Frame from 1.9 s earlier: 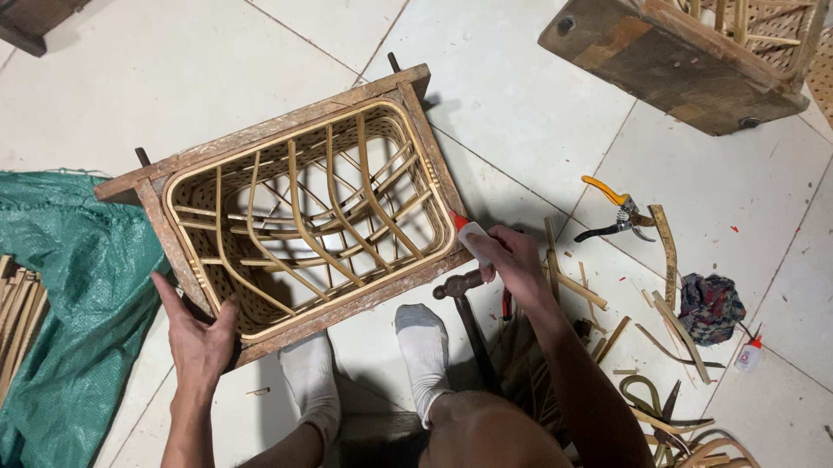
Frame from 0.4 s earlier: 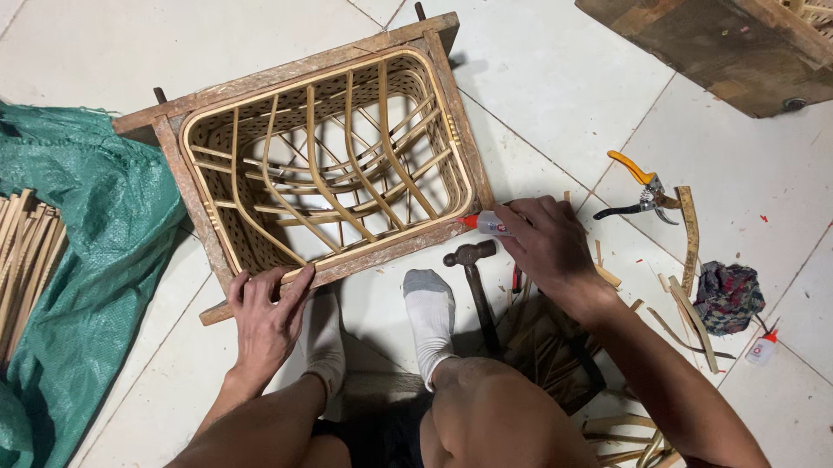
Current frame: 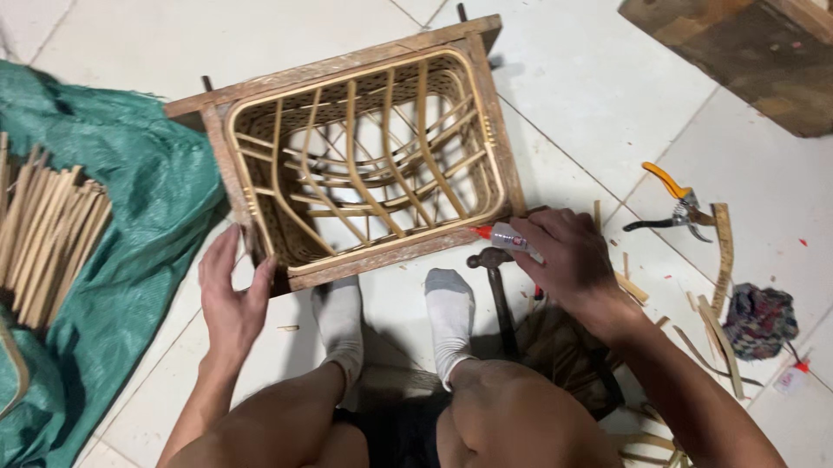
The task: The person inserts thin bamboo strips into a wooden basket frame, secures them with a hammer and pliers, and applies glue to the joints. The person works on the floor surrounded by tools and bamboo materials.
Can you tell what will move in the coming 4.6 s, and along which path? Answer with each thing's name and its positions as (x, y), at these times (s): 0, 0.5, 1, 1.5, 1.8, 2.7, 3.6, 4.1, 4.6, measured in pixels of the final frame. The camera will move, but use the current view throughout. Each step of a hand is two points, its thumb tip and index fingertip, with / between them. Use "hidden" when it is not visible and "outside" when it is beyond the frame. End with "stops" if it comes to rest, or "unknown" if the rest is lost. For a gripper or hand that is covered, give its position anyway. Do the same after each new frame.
small glue bottle with red nozzle: (505, 237) (485, 243) (458, 247) (426, 250) (395, 257) (345, 267) (262, 209) (259, 178) (254, 158)
left hand: (278, 264)/(243, 230) (283, 264)/(257, 231) (288, 263)/(264, 230) (289, 265)/(267, 231) (290, 267)/(270, 233) (271, 255)/(272, 239) (248, 255)/(267, 249) (253, 257)/(272, 254) (255, 257)/(273, 255)
right hand: (518, 254)/(514, 223) (493, 260)/(488, 227) (472, 269)/(463, 235) (441, 270)/(434, 238) (410, 277)/(397, 245) (363, 284)/(349, 257) (279, 183)/(245, 186) (255, 156)/(249, 150) (262, 127)/(239, 131)

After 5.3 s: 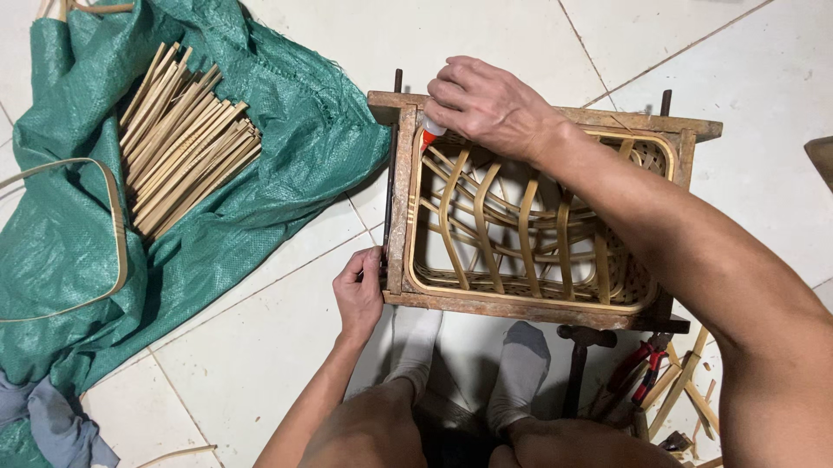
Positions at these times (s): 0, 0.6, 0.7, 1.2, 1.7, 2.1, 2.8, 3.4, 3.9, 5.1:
small glue bottle with red nozzle: (433, 126) (470, 88) (492, 97) (485, 114) (512, 110) (530, 118) (607, 125) (678, 134) (671, 139) (680, 221)
left hand: (374, 251)/(385, 249) (372, 248)/(382, 245) (372, 247)/(383, 245) (373, 246)/(383, 244) (373, 245)/(383, 242) (372, 243)/(380, 239) (366, 242)/(375, 239) (364, 242)/(371, 239) (364, 241)/(370, 237) (355, 238)/(361, 236)
right hand: (450, 100)/(432, 95) (489, 76)/(479, 63) (509, 104)/(503, 76) (506, 129)/(504, 100) (531, 127)/(530, 97) (551, 134)/(551, 106) (621, 145)/(626, 111) (686, 154)/(697, 121) (681, 159)/(694, 126) (696, 221)/(668, 236)

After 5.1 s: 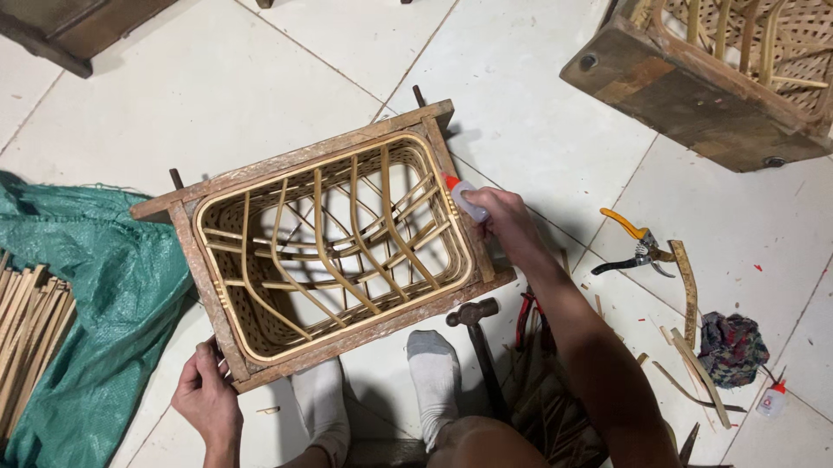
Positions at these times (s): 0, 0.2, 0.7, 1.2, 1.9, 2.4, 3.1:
small glue bottle with red nozzle: (466, 199) (466, 196) (467, 171) (473, 183) (481, 238) (503, 278) (511, 306)
left hand: (202, 348)/(216, 340) (203, 347)/(216, 340) (205, 347)/(217, 338) (206, 346)/(217, 336) (207, 344)/(218, 336) (207, 343)/(215, 335) (183, 328)/(199, 324)
right hand: (474, 195)/(468, 213) (472, 193)/(465, 212) (464, 183)/(476, 169) (468, 199)/(488, 199) (484, 237)/(481, 252) (505, 281)/(505, 294) (506, 323)/(513, 308)

